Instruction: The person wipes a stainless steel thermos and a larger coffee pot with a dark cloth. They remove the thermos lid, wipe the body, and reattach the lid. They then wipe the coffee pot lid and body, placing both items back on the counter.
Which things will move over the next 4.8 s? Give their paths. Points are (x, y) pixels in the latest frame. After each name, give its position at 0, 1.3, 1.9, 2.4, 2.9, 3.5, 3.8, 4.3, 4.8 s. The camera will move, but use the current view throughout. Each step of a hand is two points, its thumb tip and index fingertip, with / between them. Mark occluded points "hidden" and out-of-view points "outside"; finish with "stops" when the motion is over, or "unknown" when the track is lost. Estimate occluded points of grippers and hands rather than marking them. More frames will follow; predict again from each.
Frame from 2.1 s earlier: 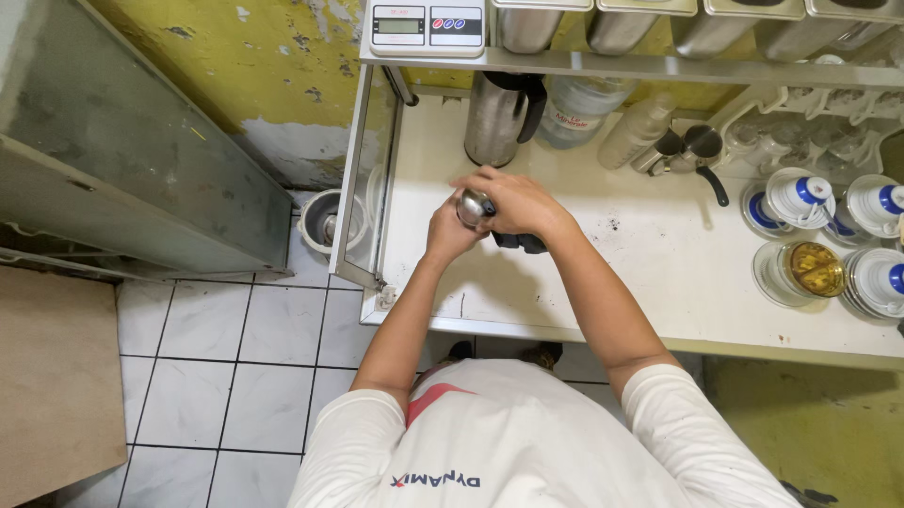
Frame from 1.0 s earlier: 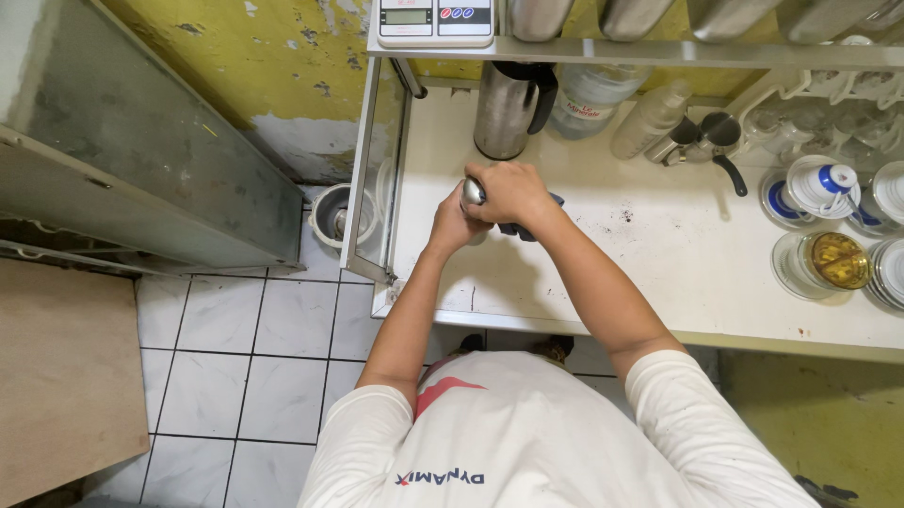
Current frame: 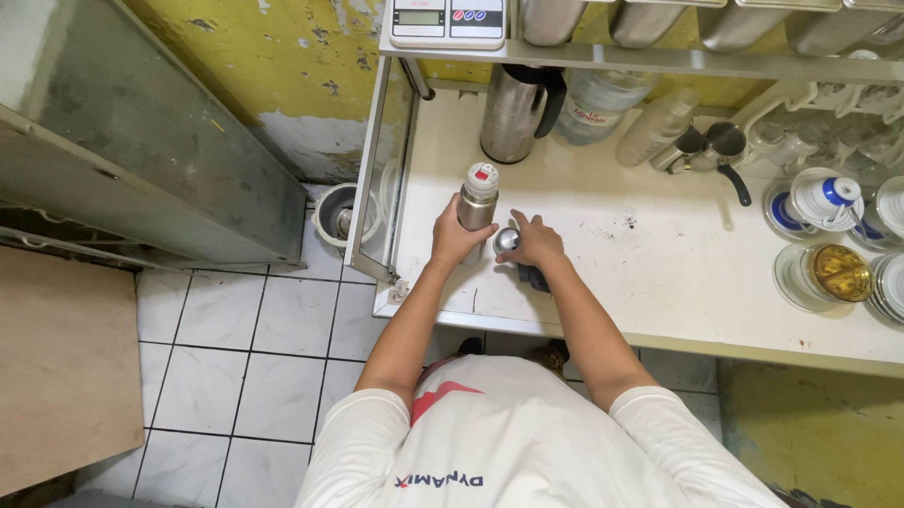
stainless steel thermos: (476, 210) (492, 225) (492, 203) (479, 188) (474, 180) (481, 166) (488, 163) (480, 166) (496, 185)
dark blue-grey cloth: (534, 275) (509, 176) (513, 177) (504, 216) (502, 223) (505, 204) (513, 202) (511, 210) (553, 134)
left hand: (498, 226)/(474, 195) (478, 187)/(491, 182) (490, 171)/(490, 157) (468, 148)/(481, 151) (450, 144)/(477, 153) (509, 163)/(480, 145) (507, 159)/(498, 142) (503, 171)/(485, 145) (520, 204)/(505, 154)
right hand: (501, 264)/(515, 212) (490, 148)/(498, 134) (510, 159)/(523, 131) (483, 203)/(496, 167) (473, 236)/(484, 187) (480, 219)/(511, 168) (478, 217)/(497, 168) (478, 228)/(499, 170) (550, 125)/(551, 111)

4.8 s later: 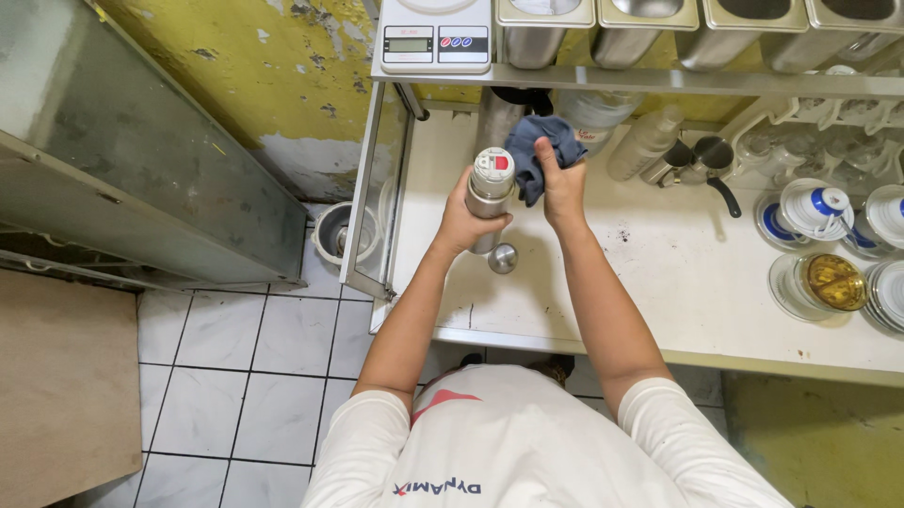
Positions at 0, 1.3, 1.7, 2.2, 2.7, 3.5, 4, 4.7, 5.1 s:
stainless steel thermos: (487, 202) (510, 222) (515, 198) (501, 209) (496, 214) (494, 210) (498, 196) (484, 206) (482, 211)
dark blue-grey cloth: (540, 152) (542, 213) (540, 208) (533, 217) (535, 209) (539, 211) (525, 196) (512, 216) (501, 218)
left hand: (511, 219)/(495, 173) (527, 240)/(533, 205) (511, 221)/(496, 178) (509, 243)/(503, 194) (499, 254)/(511, 206) (504, 242)/(511, 193) (505, 210)/(491, 176) (501, 221)/(479, 188) (487, 220)/(480, 189)
right hand: (536, 145)/(538, 131) (511, 204)/(510, 172) (535, 166)/(543, 152) (515, 182)/(528, 158) (518, 176)/(525, 152) (522, 193)/(523, 150) (489, 196)/(518, 164) (485, 210)/(498, 178) (474, 216)/(495, 183)

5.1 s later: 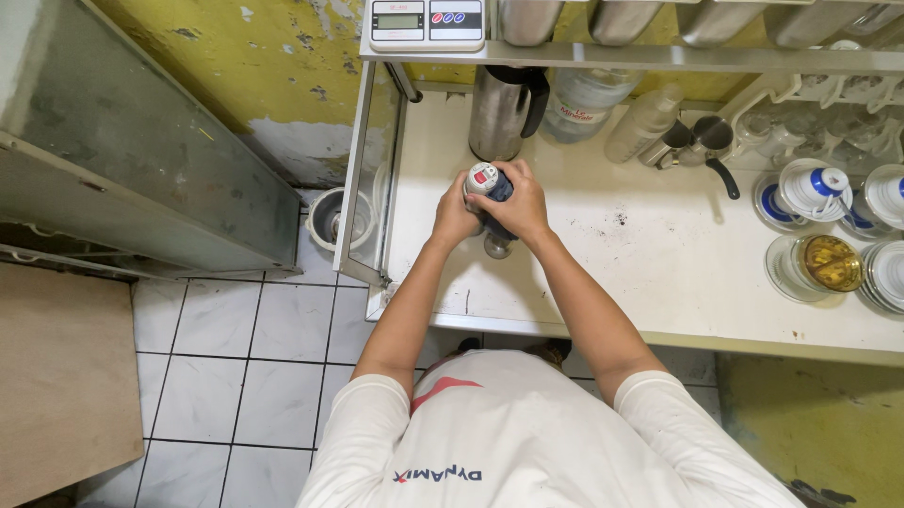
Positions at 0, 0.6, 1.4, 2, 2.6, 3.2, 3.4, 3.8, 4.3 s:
dark blue-grey cloth: (499, 202) (505, 202) (499, 196) (506, 197) (511, 204) (489, 178) (494, 182) (525, 217) (543, 220)
left hand: (484, 204)/(477, 172) (469, 181)/(475, 167) (475, 177)/(484, 164) (475, 178)/(487, 163) (496, 207)/(487, 159) (485, 193)/(485, 162) (486, 193)/(483, 160) (502, 219)/(478, 167) (489, 210)/(483, 172)
right hand: (470, 200)/(492, 166) (494, 174)/(502, 161) (502, 168)/(502, 154) (510, 170)/(502, 160) (513, 182)/(503, 172) (489, 175)/(494, 159) (487, 181)/(487, 171) (512, 205)/(473, 160) (499, 195)/(516, 173)

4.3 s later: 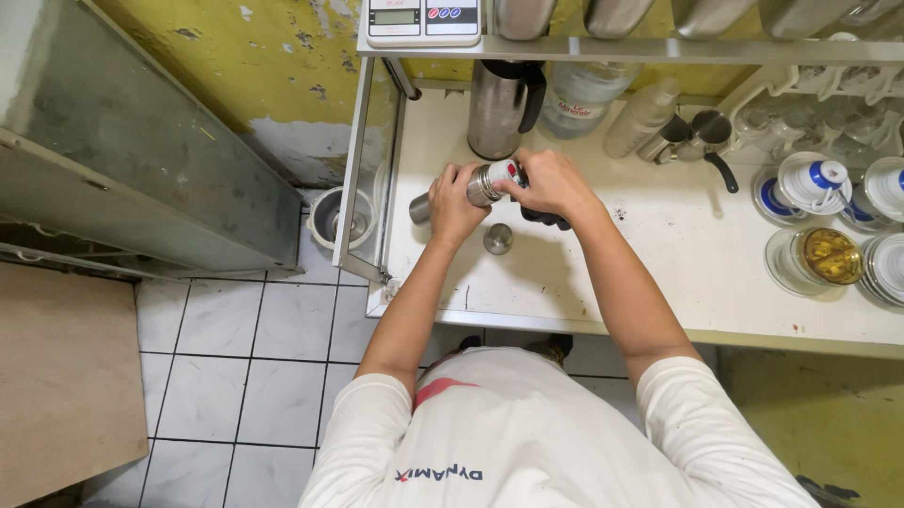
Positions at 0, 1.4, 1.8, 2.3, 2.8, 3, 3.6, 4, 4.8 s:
stainless steel thermos: (468, 192) (464, 196) (458, 216) (450, 208) (456, 213) (460, 214) (470, 210) (491, 208) (532, 212)
steel thermos lid: (497, 238) (497, 238) (496, 241) (508, 176) (501, 187) (503, 188) (517, 179) (542, 180) (585, 186)
dark blue-grey cloth: (541, 213) (541, 232) (542, 252) (540, 225) (554, 223) (558, 224) (573, 220) (593, 220) (629, 224)
left hand: (487, 205)/(481, 166) (483, 209)/(473, 170) (486, 207)/(456, 179) (471, 220)/(453, 178) (484, 226)/(479, 182) (489, 227)/(483, 181) (500, 221)/(494, 175) (519, 221)/(514, 174) (560, 225)/(558, 180)
right hand: (497, 189)/(513, 166) (490, 200)/(508, 166) (496, 254)/(497, 219) (507, 199)/(505, 158) (509, 214)/(492, 165) (508, 214)/(495, 169) (528, 207)/(527, 165) (541, 207)/(534, 156) (583, 193)/(596, 176)

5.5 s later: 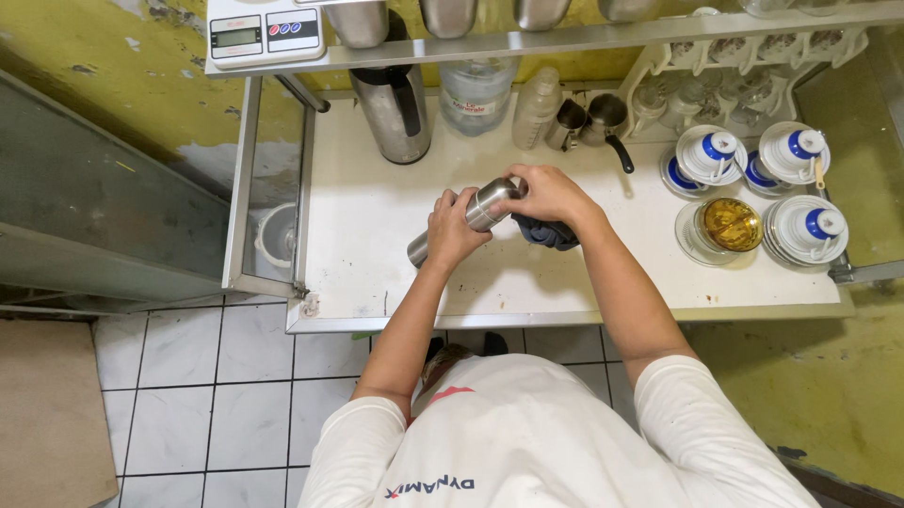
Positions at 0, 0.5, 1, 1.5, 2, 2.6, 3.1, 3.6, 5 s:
stainless steel thermos: (459, 226) (478, 219) (487, 216) (492, 248) (487, 253) (494, 246) (508, 234) (494, 216) (484, 175)
steel thermos lid: (499, 196) (516, 189) (506, 175) hidden hidden hidden (499, 165) (484, 152) (466, 126)
dark blue-grey cloth: (547, 230) (562, 222) (560, 217) (502, 203) (490, 190) (507, 174) (524, 171) (501, 212) (512, 202)
left hand: (488, 237)/(479, 193) (506, 229)/(496, 185) (512, 220)/(489, 182) (528, 220)/(509, 175) (510, 220)/(498, 191) (528, 214)/(510, 186) (524, 206)/(504, 175) (484, 171)/(483, 163) (510, 158)/(476, 149)
right hand: (498, 214)/(505, 180) (511, 195)/(523, 165) (521, 190)/(526, 155) (499, 176)/(499, 169) (487, 207)/(495, 175) (490, 187)/(497, 164) (542, 150)/(516, 135) (503, 207)/(514, 170) (488, 225)/(507, 178)

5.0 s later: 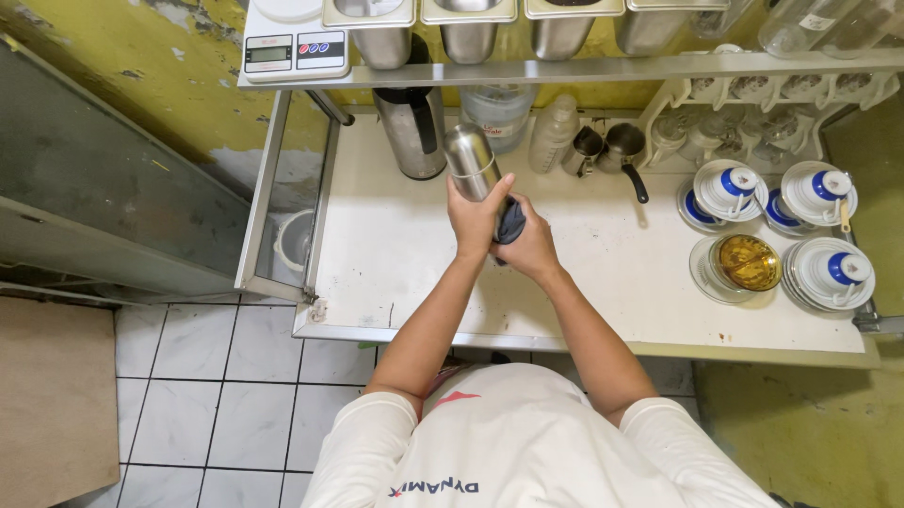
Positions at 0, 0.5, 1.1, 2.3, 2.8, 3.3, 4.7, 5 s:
stainless steel thermos: (482, 195) (486, 197) (474, 188) (479, 208) (477, 201) (492, 230) (433, 211) (402, 207)
steel thermos lid: (466, 147) (469, 149) (438, 154) (467, 148) (467, 138) (481, 148) (430, 181) (391, 175)
dark blue-grey cloth: (508, 223) (518, 219) (511, 214) (491, 206) (490, 206) (499, 166) (458, 260) (438, 245)
left hand: (507, 180)/(475, 169) (506, 186)/(489, 169) (497, 171)/(461, 165) (460, 178)/(466, 169) (450, 165)/(474, 160) (473, 176)/(487, 172) (451, 213)/(417, 184) (416, 203)/(382, 182)
right hand: (484, 244)/(505, 199) (489, 245)/(498, 191) (494, 232)/(517, 190) (490, 217)/(500, 171) (486, 220)/(499, 179) (497, 163)/(509, 124) (469, 218)/(446, 223) (447, 214)/(436, 218)

